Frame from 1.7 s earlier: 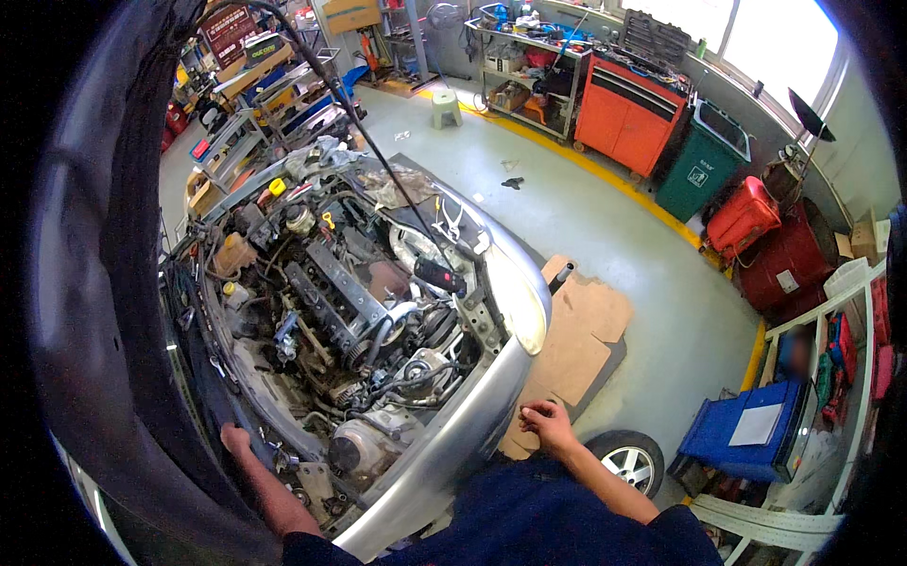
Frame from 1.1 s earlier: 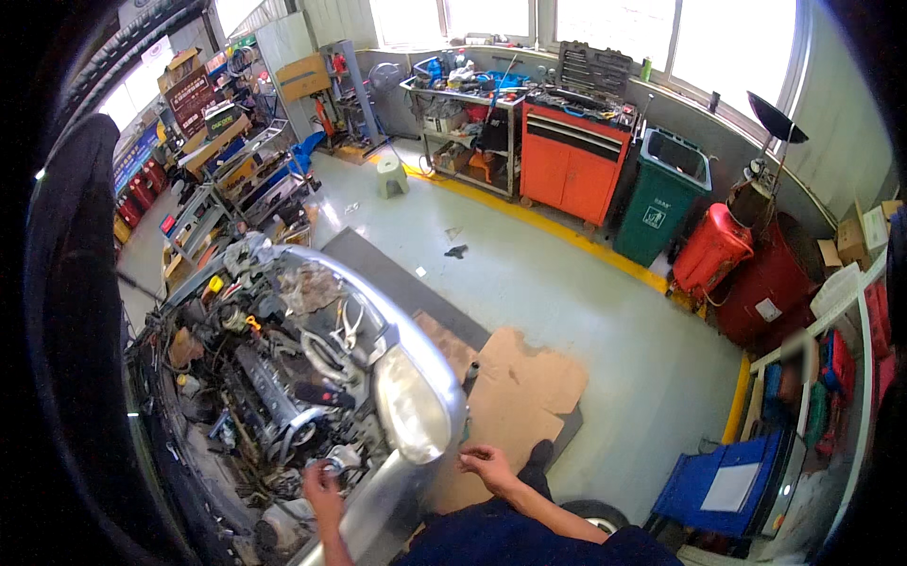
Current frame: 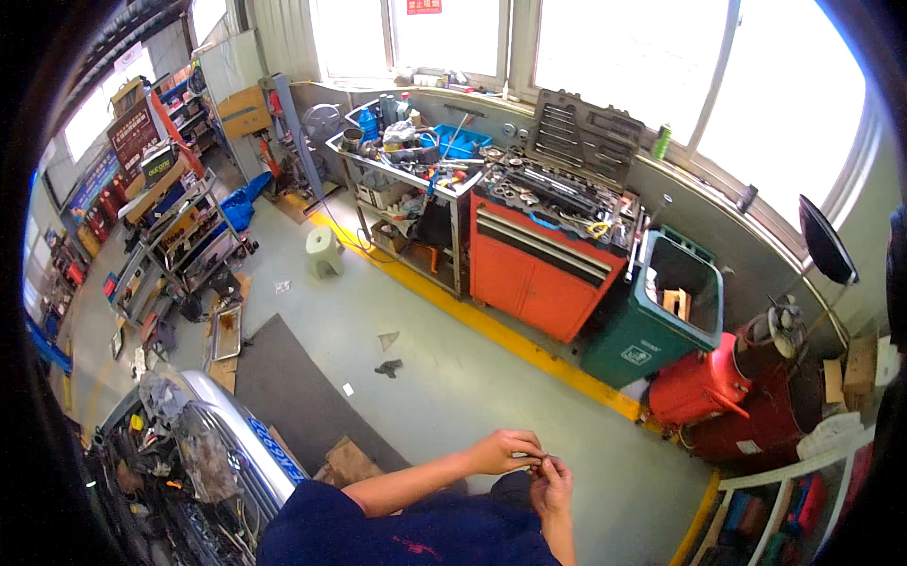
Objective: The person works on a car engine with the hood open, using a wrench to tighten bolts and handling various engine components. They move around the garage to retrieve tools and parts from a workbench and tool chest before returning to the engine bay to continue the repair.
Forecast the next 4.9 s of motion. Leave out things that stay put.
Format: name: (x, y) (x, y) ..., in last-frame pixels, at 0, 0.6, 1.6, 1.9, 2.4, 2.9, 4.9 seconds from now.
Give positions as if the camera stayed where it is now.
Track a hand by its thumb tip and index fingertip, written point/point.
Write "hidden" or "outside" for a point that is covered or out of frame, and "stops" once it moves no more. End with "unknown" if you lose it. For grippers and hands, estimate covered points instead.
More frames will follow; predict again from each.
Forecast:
grey plastic tool tray with extension bars: (556, 191) (556, 191) (560, 191) (577, 187) (593, 190) (582, 201) (580, 209)
small metal bolt: (522, 456) (473, 268) (486, 176) (489, 175) (508, 184) hidden (523, 187)
left hand: (534, 463)/(541, 455) (475, 268)/(472, 265) (486, 177)/(487, 176) (489, 176)/(489, 175) (508, 184)/(507, 183) (524, 198)/(526, 193) (523, 189)/(524, 186)
right hand: (546, 459)/(541, 458) (519, 249)/(518, 251) (561, 197)/(557, 177) (585, 188)/(579, 168) (598, 192)/(596, 168) (580, 205)/(577, 186) (553, 214)/(555, 215)

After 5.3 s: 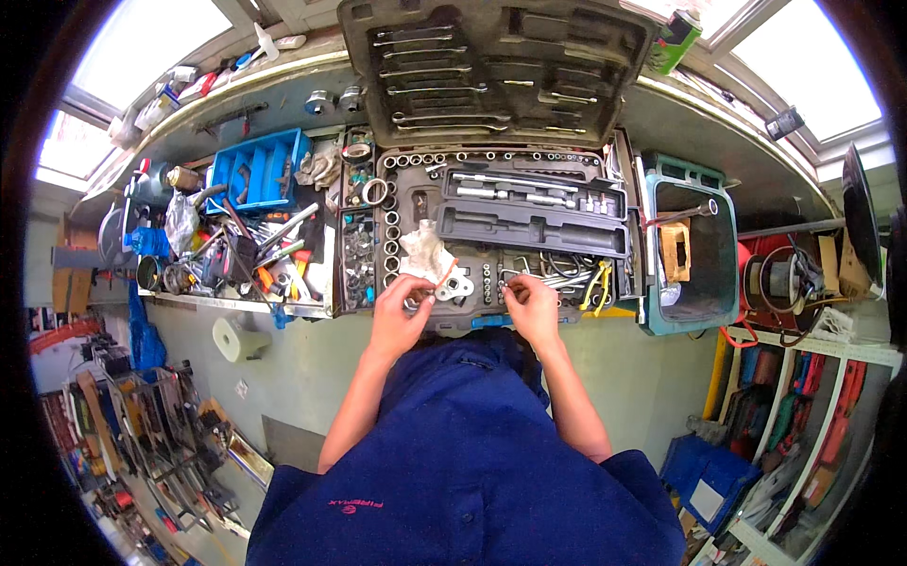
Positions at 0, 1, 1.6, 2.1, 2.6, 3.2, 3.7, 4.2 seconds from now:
small metal bolt: (429, 296) (456, 304) (435, 295) (428, 294) (426, 293) (429, 296) (413, 350) (326, 393)
small chrome socket: (505, 287) (489, 311) (508, 289) (502, 298) (502, 298) hidden hidden hidden
left hand: (430, 300)/(428, 290) (454, 312)/(456, 299) (436, 304)/(435, 290) (429, 301)/(429, 288) (427, 300)/(426, 288) (432, 302)/(429, 289) (417, 353)/(412, 344) (325, 395)/(328, 389)
right hand: (507, 290)/(512, 285) (498, 310)/(496, 300) (512, 292)/(516, 285) (513, 299)/(517, 296) (506, 300)/(512, 296) (509, 297)/(515, 295) (510, 292)/(519, 293) (474, 301)/(488, 305)

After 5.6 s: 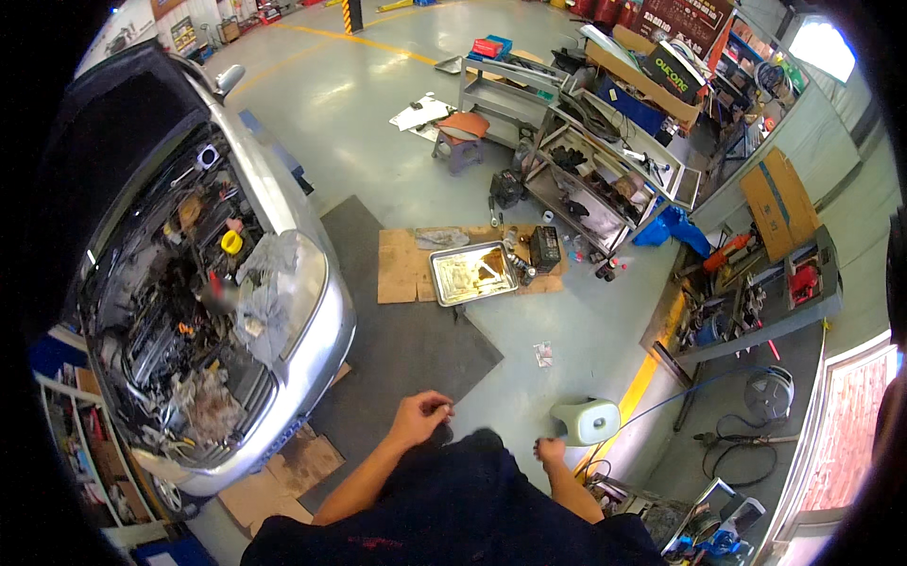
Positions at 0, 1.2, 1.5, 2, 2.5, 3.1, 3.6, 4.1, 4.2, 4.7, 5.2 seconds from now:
small metal bolt: (449, 410) (350, 88) (360, 39) (362, 8) (385, 4) hidden hidden hidden hidden hidden outside
left hand: (446, 408)/(449, 406) (349, 86)/(350, 89) (359, 38)/(363, 39) (363, 6)/(363, 9) (385, 3)/(386, 6) (371, 27)/(368, 30) (411, 15)/(410, 17) (416, 3)/(414, 4) (413, 7)/(410, 10) outside/(423, 2) outside
right hand: (540, 438)/(536, 443) (436, 198)/(439, 200) (414, 178)/(413, 181) (416, 62)/(414, 65) (419, 64)/(419, 66) (437, 33)/(437, 34) outside outside outside (464, 1)/(464, 1) outside

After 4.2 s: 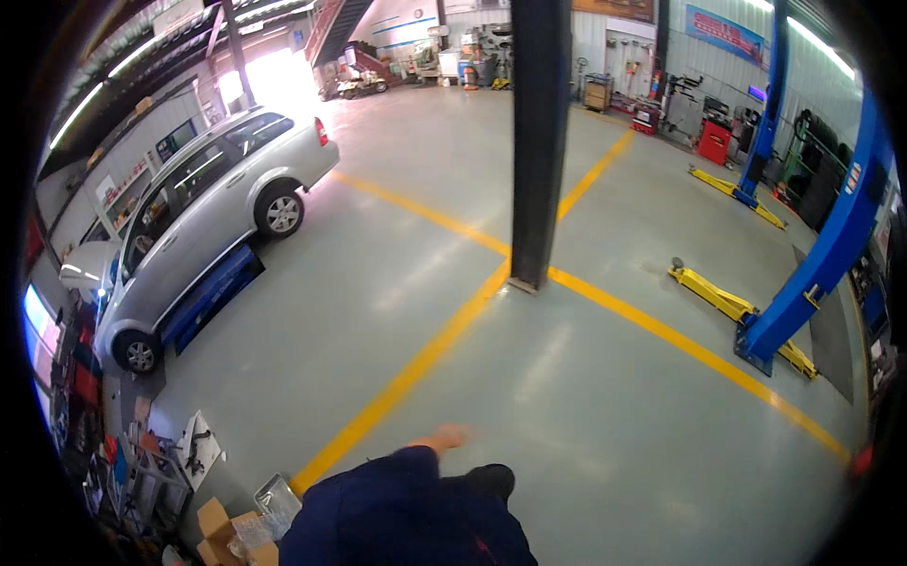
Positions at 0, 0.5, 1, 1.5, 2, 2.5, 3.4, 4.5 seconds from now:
small metal bolt: hidden hidden (796, 385) (833, 372) (857, 361) hidden hidden hidden
left hand: (465, 437)/(463, 432) (648, 430)/(633, 429) (799, 392)/(792, 387) (768, 387)/(764, 386) (858, 364)/(855, 365) (835, 351)/(831, 353) (858, 309)/(857, 310) (867, 297)/(865, 297)
right hand: outside (649, 558)/(646, 560) (711, 522)/(709, 524) (838, 444)/(837, 445) (813, 453)/(811, 458) (869, 397)/(867, 398) (869, 354)/(868, 355) (878, 333)/(878, 335)

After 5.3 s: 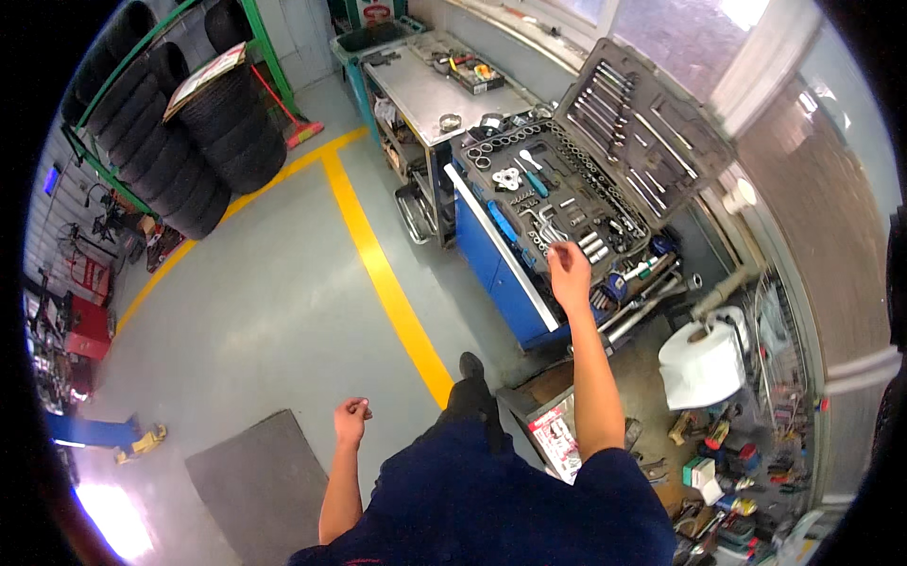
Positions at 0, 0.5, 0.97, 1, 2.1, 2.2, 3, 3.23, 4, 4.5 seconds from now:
left hand: (365, 403)/(366, 404) (376, 402)/(377, 399) (379, 401)/(381, 399) (379, 400)/(381, 398) (384, 402)/(386, 399) (384, 402)/(386, 399) (384, 400)/(387, 397) (383, 400)/(386, 397) (380, 399)/(383, 396) (375, 388)/(377, 389)
right hand: (550, 254)/(551, 249) (543, 210)/(542, 200) (539, 206)/(539, 201) (540, 205)/(540, 200) (541, 206)/(540, 200) (545, 204)/(543, 197) (536, 209)/(532, 200) (534, 209)/(532, 202) (535, 200)/(534, 193) (530, 198)/(530, 195)

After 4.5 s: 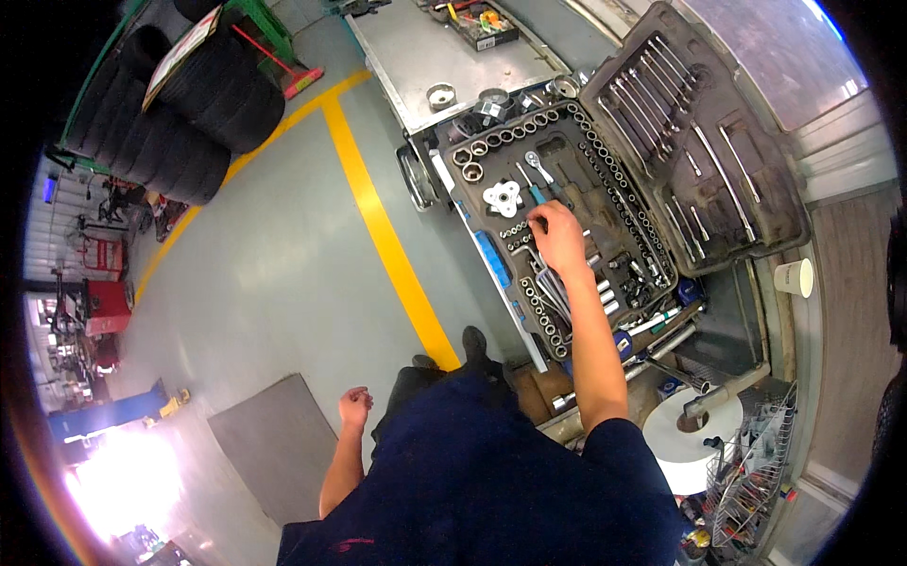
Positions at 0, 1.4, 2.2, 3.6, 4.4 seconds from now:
small steel socket: hidden (510, 234) (482, 343) outside outside
left hand: (365, 392)/(368, 393) (389, 256)/(391, 258) (408, 266)/(403, 271) outside outside
right hand: (535, 223)/(535, 219) (504, 241)/(508, 238) (476, 345)/(485, 343) outside outside

